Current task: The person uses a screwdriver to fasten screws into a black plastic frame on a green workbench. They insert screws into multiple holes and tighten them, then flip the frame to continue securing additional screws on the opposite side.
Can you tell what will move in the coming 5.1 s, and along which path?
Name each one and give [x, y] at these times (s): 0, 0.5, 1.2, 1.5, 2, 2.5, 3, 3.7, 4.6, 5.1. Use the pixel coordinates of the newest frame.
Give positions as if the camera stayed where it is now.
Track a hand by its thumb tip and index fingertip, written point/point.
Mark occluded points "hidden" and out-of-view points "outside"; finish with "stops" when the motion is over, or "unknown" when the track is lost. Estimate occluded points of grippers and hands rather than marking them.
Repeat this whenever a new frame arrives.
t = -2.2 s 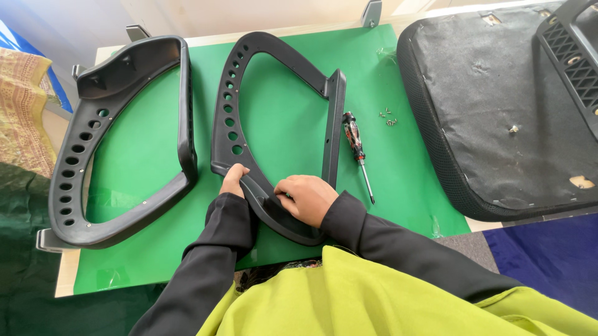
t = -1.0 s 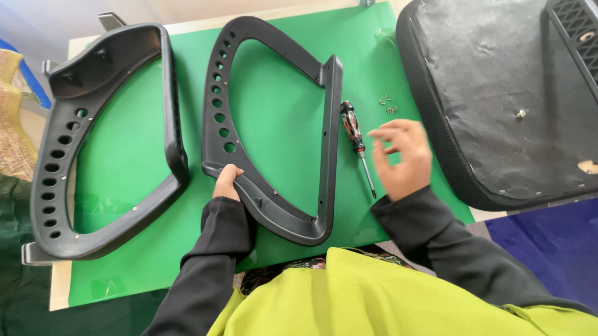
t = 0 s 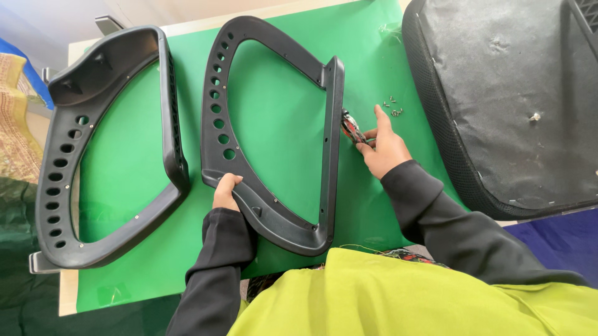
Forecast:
black plastic armrest frame: [219, 145] [218, 143] [226, 136] [220, 139] [221, 137] [224, 137] [229, 136] [230, 140] stops
red and black screwdriver: [359, 136] [378, 129] [363, 134] [364, 143] [367, 141] [369, 141] [373, 148] [326, 193] [317, 181] [315, 181]
left hand: [240, 181]/[243, 182] [238, 177]/[243, 178] [240, 170]/[246, 174] [234, 169]/[239, 173] [233, 170]/[240, 172] [240, 173]/[244, 171] [249, 168]/[252, 166] [248, 160]/[254, 157] stops
right hand: [361, 146]/[378, 109] [380, 128]/[385, 82] [372, 145]/[379, 92] [374, 154]/[415, 69] [377, 150]/[404, 73] [378, 150]/[408, 77] [384, 153]/[416, 93] [333, 207]/[342, 171] [323, 194]/[332, 164] [320, 193]/[326, 164]

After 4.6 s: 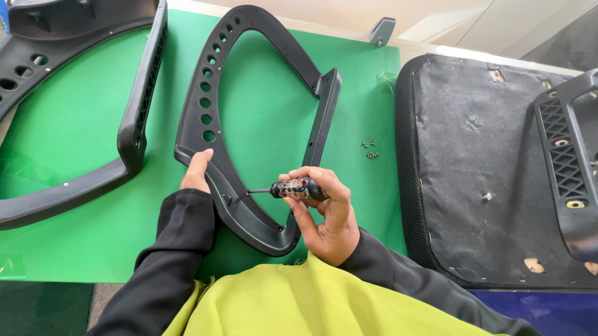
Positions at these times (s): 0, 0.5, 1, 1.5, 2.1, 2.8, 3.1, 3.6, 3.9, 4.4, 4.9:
black plastic armrest frame: [199, 126] [200, 125] [202, 123] [206, 124] [202, 124] [206, 123] [202, 129] [198, 120] [199, 121] [194, 117] [196, 113]
red and black screwdriver: [288, 189] [286, 188] [271, 190] [272, 198] [285, 190] [254, 187] [259, 185] [252, 198] [234, 204] [198, 189] [209, 154]
left hand: [210, 153]/[219, 152] [210, 153]/[219, 152] [211, 155]/[220, 152] [213, 152]/[217, 142] [210, 151]/[215, 143] [212, 153]/[220, 149] [206, 144]/[227, 140] [235, 187]/[240, 171] [235, 174]/[242, 175] [229, 165]/[248, 170] [235, 170]/[245, 172]
right hand: [291, 203]/[312, 173] [288, 202]/[306, 171] [271, 202]/[262, 166] [261, 215]/[244, 182] [281, 204]/[259, 181] [237, 206]/[212, 180] [258, 202]/[226, 170] [258, 208]/[237, 176] [237, 216]/[199, 186] [183, 197]/[158, 156] [202, 162]/[183, 121]

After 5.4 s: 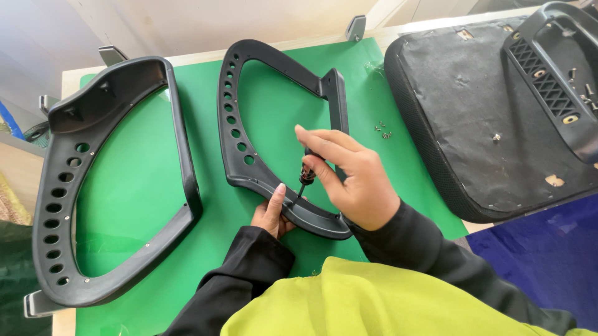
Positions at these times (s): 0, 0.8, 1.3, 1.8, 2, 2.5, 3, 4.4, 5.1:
red and black screwdriver: [307, 172] [297, 200] [306, 190] [300, 189] [297, 193] [294, 187] [296, 180] [314, 178] [316, 189]
right hand: [309, 163]/[298, 131] [296, 211]/[283, 179] [313, 201]/[304, 173] [310, 194]/[291, 160] [298, 206]/[282, 177] [303, 189]/[285, 156] [294, 189]/[281, 162] [322, 175]/[320, 136] [324, 193]/[320, 163]

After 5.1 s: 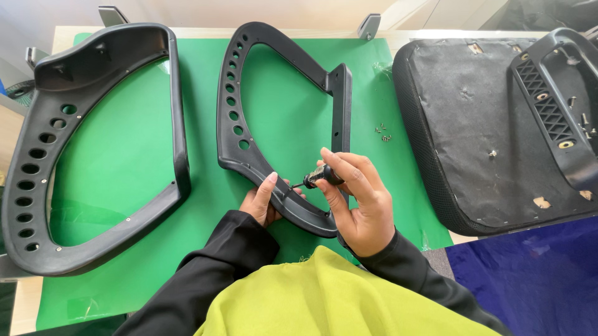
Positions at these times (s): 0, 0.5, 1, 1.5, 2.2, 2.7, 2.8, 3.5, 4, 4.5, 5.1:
red and black screwdriver: [316, 178] [312, 183] [298, 179] [291, 170] [298, 166] [304, 176] [307, 164] [308, 169] [312, 165] [303, 168] [306, 169]
right hand: [323, 184]/[324, 152] [320, 191]/[320, 164] [303, 188]/[295, 153] [301, 170]/[286, 138] [317, 172]/[290, 142] [287, 184]/[287, 155] [302, 169]/[298, 139] [305, 160]/[304, 131] [309, 155]/[317, 124] [308, 174]/[306, 141] [310, 176]/[301, 145]

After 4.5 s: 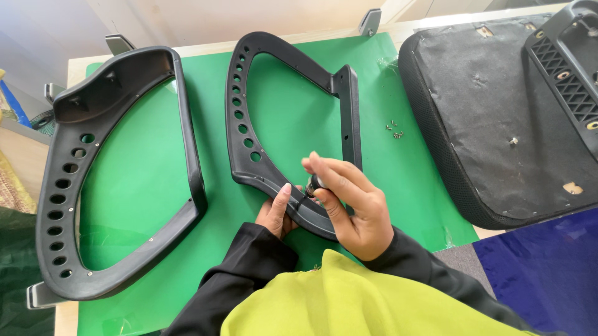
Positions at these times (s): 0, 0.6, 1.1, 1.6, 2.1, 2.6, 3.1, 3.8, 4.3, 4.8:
black plastic armrest frame: [244, 149] [244, 152] [246, 154] [244, 153] [246, 154] [243, 155] [246, 153] [246, 152] [257, 153] [258, 151]
red and black screwdriver: [313, 186] [316, 187] [318, 195] [336, 185] [328, 200] [324, 200] [310, 223] [422, 191] [420, 207] [421, 197]
right hand: [318, 191]/[312, 159] [321, 193]/[308, 164] [323, 196]/[309, 167] [340, 187]/[338, 153] [332, 212]/[317, 198] [335, 206]/[321, 175] [305, 231]/[294, 211] [465, 154]/[459, 142] [426, 164]/[416, 162] [408, 162]/[393, 164]

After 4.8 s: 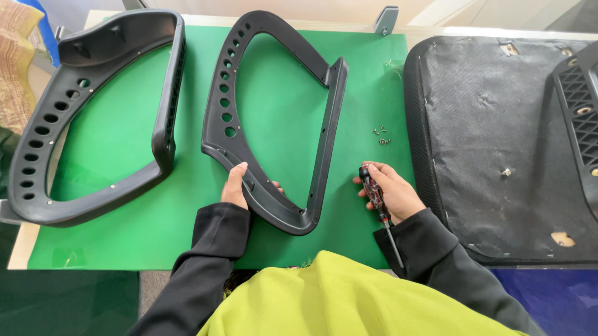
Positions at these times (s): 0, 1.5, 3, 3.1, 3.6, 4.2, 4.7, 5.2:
black plastic armrest frame: [221, 123] [246, 154] [238, 151] [237, 151] [239, 154] [237, 187] stops
red and black screwdriver: [380, 207] [373, 186] [364, 181] [364, 181] [363, 179] hidden hidden [373, 172]
left hand: [240, 165]/[264, 174] [296, 202]/[262, 227] [237, 129]/[211, 124] [233, 132]/[209, 113] [233, 140]/[221, 110] [237, 215]/[225, 152] [217, 227]/[224, 168] [235, 225]/[224, 174]
right hand: [373, 167]/[362, 167] [351, 194]/[366, 172] [338, 185]/[359, 169] [337, 183]/[361, 170] [334, 177]/[360, 168] [335, 185]/[355, 164] [335, 184]/[358, 165] [345, 176]/[374, 155]

